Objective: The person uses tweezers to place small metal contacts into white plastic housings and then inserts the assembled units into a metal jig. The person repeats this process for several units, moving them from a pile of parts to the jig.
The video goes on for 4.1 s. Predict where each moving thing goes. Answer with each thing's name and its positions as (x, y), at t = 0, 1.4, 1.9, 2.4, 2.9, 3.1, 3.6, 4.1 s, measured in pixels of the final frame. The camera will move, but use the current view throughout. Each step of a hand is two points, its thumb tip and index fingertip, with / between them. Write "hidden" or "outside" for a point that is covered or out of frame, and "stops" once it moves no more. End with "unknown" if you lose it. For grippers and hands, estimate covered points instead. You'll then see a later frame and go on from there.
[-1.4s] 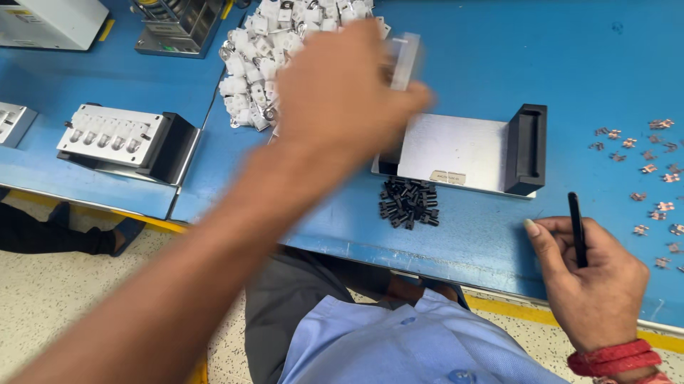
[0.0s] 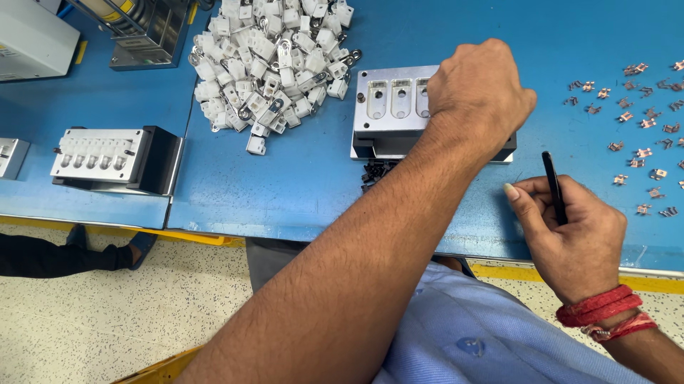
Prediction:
black tweezers: (555, 189) (523, 187) (523, 213) (510, 208) (498, 203) (491, 197) (465, 174) (480, 162)
left hand: (524, 96)/(499, 100) (306, 131)/(277, 127) (307, 128)/(285, 128) (297, 121)/(286, 130) (285, 115)/(278, 125) (288, 117)/(279, 126) (305, 130)/(297, 137) (353, 198)/(352, 158)
right hand: (510, 193)/(522, 191) (490, 189)/(497, 192) (484, 202)/(488, 204) unknown

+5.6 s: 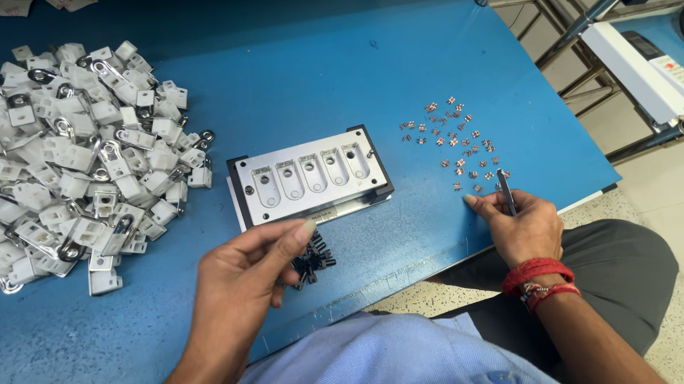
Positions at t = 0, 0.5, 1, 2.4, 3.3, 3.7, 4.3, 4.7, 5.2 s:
black tweezers: (507, 193) (504, 195) (396, 228) (304, 270) (392, 238) (381, 183) (455, 208) (424, 217) (441, 227)
white plastic housing with metal tab: hidden hidden hidden hidden (218, 232) (326, 232) (332, 234) (330, 239) (257, 183)
small black plastic plunger: (286, 248) (312, 249) (342, 251) (285, 304) (370, 250) hidden hidden hidden hidden
small copper contact: hidden hidden (348, 250) hidden hidden hidden (351, 225) hidden hidden
left hand: (304, 231)/(306, 233) (320, 239)/(335, 270) (324, 244)/(339, 272) (238, 293)/(243, 307) (218, 220)/(221, 203) (343, 243)/(350, 200) (357, 241)/(357, 228) (360, 248)/(363, 224) (268, 195)/(248, 167)
right hand: (470, 204)/(486, 211) (468, 207)/(481, 201) (362, 262)/(359, 229) (298, 335)/(282, 307) (364, 267)/(360, 247) (347, 239)/(361, 216) (420, 221)/(428, 205) (396, 226)/(397, 208) (410, 246)/(410, 222)

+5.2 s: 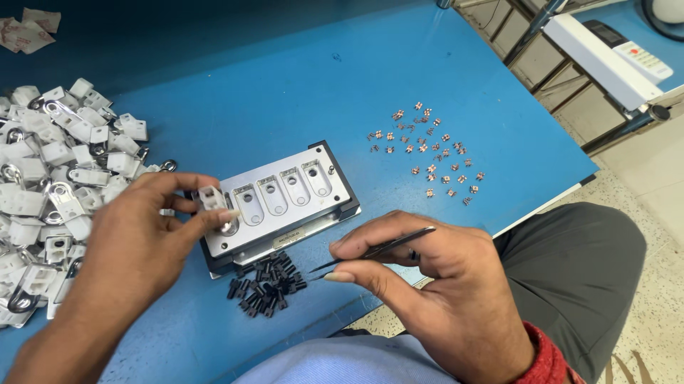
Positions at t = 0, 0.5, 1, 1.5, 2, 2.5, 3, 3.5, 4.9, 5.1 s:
black tweezers: (374, 251) (385, 242) (391, 253) (403, 149) (379, 147) (304, 251) (364, 330) (452, 331) (355, 229) (338, 241)
small black plastic plunger: hidden hidden (227, 286) (205, 297) (215, 285) (274, 303) (326, 373) (405, 352) hidden hidden
small copper contact: hidden hidden hidden (378, 158) (345, 166) hidden hidden hidden hidden hidden
left hand: (223, 222)/(203, 195) (192, 279)/(179, 271) (229, 303)/(212, 294) (203, 322)/(192, 309) (215, 311)/(209, 303) (258, 319)/(285, 323) (273, 336)/(286, 335) (178, 198)/(180, 179) (337, 286)/(333, 240) (317, 280)/(312, 249)
right hand: (343, 273)/(341, 248) (357, 264)/(356, 235) (367, 270)/(361, 247) (376, 169)/(386, 165) (350, 173)/(355, 166) (283, 285)/(259, 263) (346, 373)/(321, 347) (421, 361)/(401, 341) (329, 259)/(332, 255) (314, 268)/(324, 262)

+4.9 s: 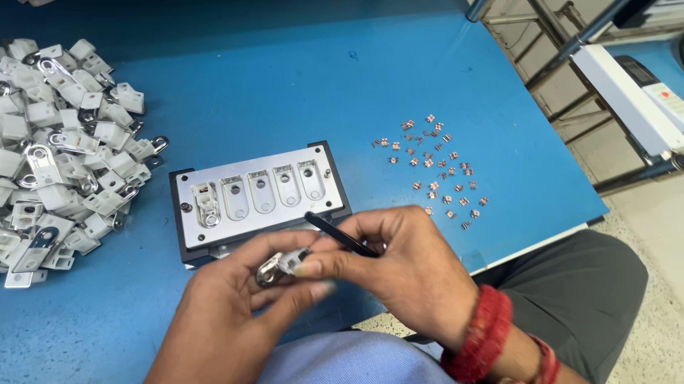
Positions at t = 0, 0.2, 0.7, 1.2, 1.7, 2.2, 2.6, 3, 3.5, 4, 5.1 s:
black tweezers: (342, 236) (323, 246) (318, 268) (336, 255) (338, 235) (313, 247) (342, 256) (378, 272) (351, 295) (427, 180) (310, 263)
white plastic housing with metal tab: (281, 267) (270, 274) (260, 297) (251, 263) (263, 260) (265, 270) (227, 196) stops
small black plastic plunger: hidden hidden hidden hidden hidden hidden hidden hidden (213, 271) (169, 296) (269, 279)
small copper contact: hidden hidden hidden (259, 257) (273, 254) hidden hidden hidden hidden hidden hidden
left hand: (316, 293)/(319, 244) (297, 283)/(297, 249) (292, 317)/(290, 281) (270, 275)/(270, 256) (283, 271)/(284, 245) (287, 282)/(290, 248) (238, 209)/(215, 181) (188, 229)/(175, 208) (190, 304)/(197, 274) (163, 309)/(155, 297) (257, 268)/(269, 249)
right hand: (310, 265)/(315, 260) (293, 271)/(306, 265) (276, 305)/(301, 296) (313, 268)/(314, 255) (310, 253)/(315, 234) (285, 269)/(290, 249) (307, 267)/(314, 243) (342, 288)/(354, 260) (324, 314)/(330, 286) (400, 188)/(410, 183) (266, 290)/(269, 246)

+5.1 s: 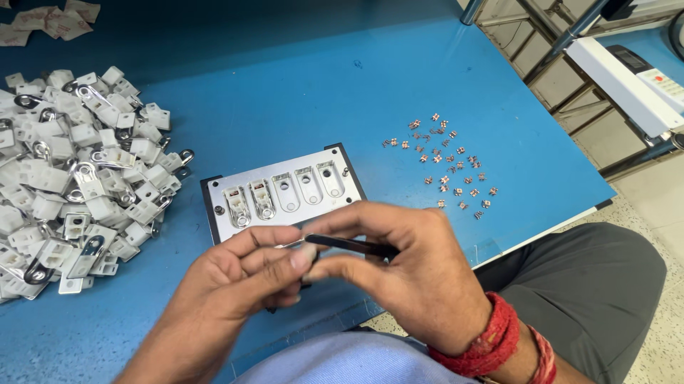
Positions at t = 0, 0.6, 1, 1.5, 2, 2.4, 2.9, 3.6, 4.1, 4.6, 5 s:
black tweezers: (351, 245) (344, 268) (332, 184) (362, 241) (368, 234) (375, 220) (398, 226) (396, 231) (435, 235) (406, 131) (405, 155)
white plastic housing with metal tab: hidden (147, 178) (277, 212) (270, 240) (276, 243) (289, 234) (285, 178) (286, 191) stops
small black plastic plunger: (309, 267) (301, 283) (291, 208) hidden hidden hidden hidden hidden hidden hidden hidden
small black plastic plunger: hidden hidden hidden hidden hidden hidden hidden hidden (277, 275) (244, 256) hidden
left hand: (296, 258)/(302, 242) (142, 188)/(128, 173) (260, 200)/(285, 180) (303, 246)/(299, 225) (305, 252)/(304, 229) (304, 255)/(319, 217) (281, 197)/(265, 169) (265, 295)/(259, 273) (271, 291)/(266, 269) (219, 247)/(241, 255) (206, 262)/(225, 265)
right hand: (313, 272)/(311, 233) (313, 290)/(308, 272) (293, 224)/(299, 195) (338, 250)/(340, 234) (339, 243)/(345, 219) (349, 236)/(348, 212) (364, 235)/(371, 208) (371, 242)/(375, 214) (412, 242)/(413, 219) (379, 151)/(393, 140) (366, 176)/(370, 162)

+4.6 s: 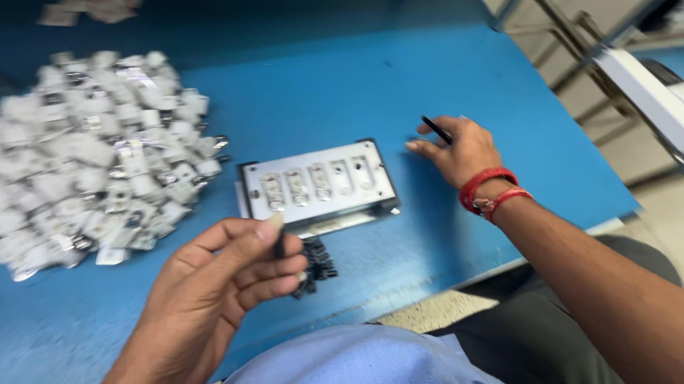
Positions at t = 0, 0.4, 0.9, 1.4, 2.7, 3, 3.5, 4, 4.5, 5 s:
black tweezers: (438, 131) (442, 154) (343, 226) (324, 235) (308, 256) (326, 263) (390, 219) (419, 187) (429, 199) (456, 211)
white plastic housing with metal tab: hidden hidden hidden hidden hidden (185, 189) (302, 211) (371, 209) (348, 223) (348, 236)
small black plastic plunger: (280, 241) hidden hidden hidden (287, 286) (304, 292) (345, 231) hidden hidden hidden
small copper contact: hidden (397, 164) hidden hidden hidden hidden hidden hidden (359, 216) (358, 228)
left hand: (259, 230)/(277, 239) (247, 243)/(262, 248) (282, 239)/(300, 243) (269, 249)/(284, 246) (193, 238)/(161, 228) (198, 193)/(176, 182) (286, 197)/(293, 190) (366, 198)/(375, 193) (374, 230)/(369, 211) (375, 238)/(365, 224)
right hand: (410, 149)/(424, 139) (400, 172)/(404, 158) (307, 252)/(300, 228) (291, 263)/(282, 241) (291, 316)/(291, 287) (308, 329)/(310, 293) (361, 246)/(344, 228) (384, 222)/(388, 218) (416, 212)/(411, 201) (436, 223)/(437, 204)

